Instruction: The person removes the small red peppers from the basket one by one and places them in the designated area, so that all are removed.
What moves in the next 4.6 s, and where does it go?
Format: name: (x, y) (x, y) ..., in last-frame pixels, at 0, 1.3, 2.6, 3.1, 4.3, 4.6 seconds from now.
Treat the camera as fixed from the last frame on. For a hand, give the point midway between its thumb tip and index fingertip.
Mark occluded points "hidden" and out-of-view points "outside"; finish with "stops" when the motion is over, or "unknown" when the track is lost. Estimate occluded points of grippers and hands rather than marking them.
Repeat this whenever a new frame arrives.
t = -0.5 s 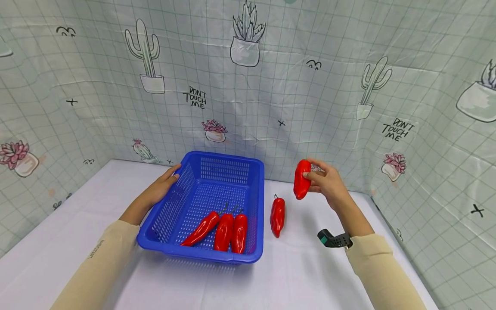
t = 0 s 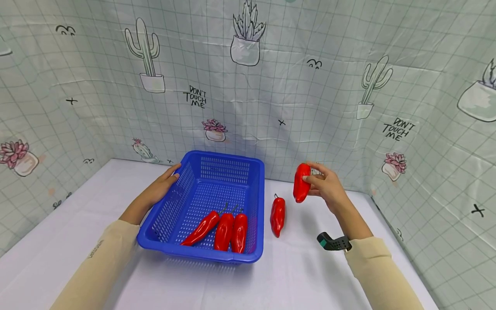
small red pepper: (301, 183) (302, 192) (303, 199) (303, 202) (301, 209) (301, 210)
right hand: (306, 169) (307, 178) (308, 185) (307, 188) (307, 195) (306, 197)

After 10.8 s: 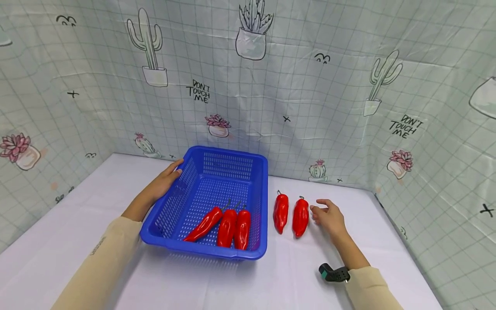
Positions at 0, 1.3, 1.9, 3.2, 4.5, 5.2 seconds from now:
right hand: (314, 203) (229, 184) (215, 191) (324, 192) (311, 166) (299, 163)

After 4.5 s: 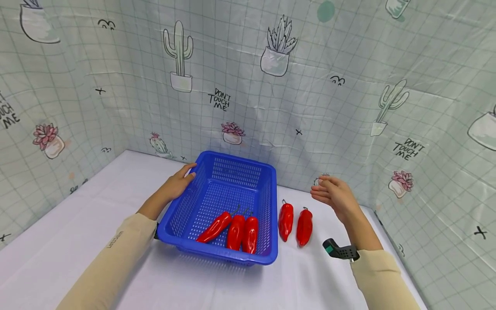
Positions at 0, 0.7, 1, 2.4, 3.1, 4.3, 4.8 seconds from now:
right hand: (320, 177) (309, 173) (300, 175) (269, 177) (256, 176) (226, 191) (222, 199)

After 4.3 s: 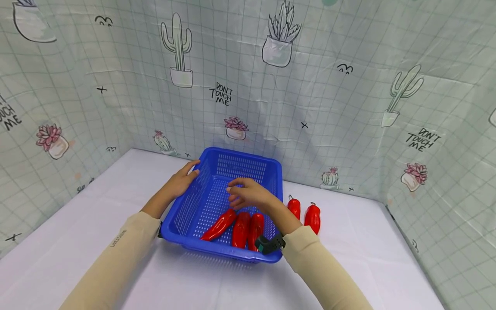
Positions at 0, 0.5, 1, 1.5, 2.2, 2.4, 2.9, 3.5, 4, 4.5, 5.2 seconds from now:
small red pepper: (220, 226) (220, 226) (213, 223) (217, 223) (224, 221) (224, 220) (229, 202) (244, 181) (256, 175) (269, 175) (279, 178)
right hand: (230, 188) (226, 196) (221, 203) (216, 208) (217, 206) (219, 207) (224, 188) (244, 165) (257, 160) (271, 161) (282, 164)

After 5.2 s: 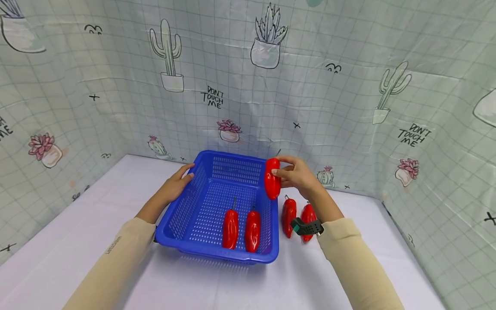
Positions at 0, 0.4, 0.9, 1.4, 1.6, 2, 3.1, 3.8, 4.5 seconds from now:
small red pepper: (272, 178) (278, 179) (284, 182) (289, 185) (291, 185) (294, 188) (302, 192) (304, 197) (309, 201)
right hand: (275, 165) (280, 165) (287, 169) (292, 172) (294, 173) (297, 174) (305, 178) (307, 183) (313, 187)

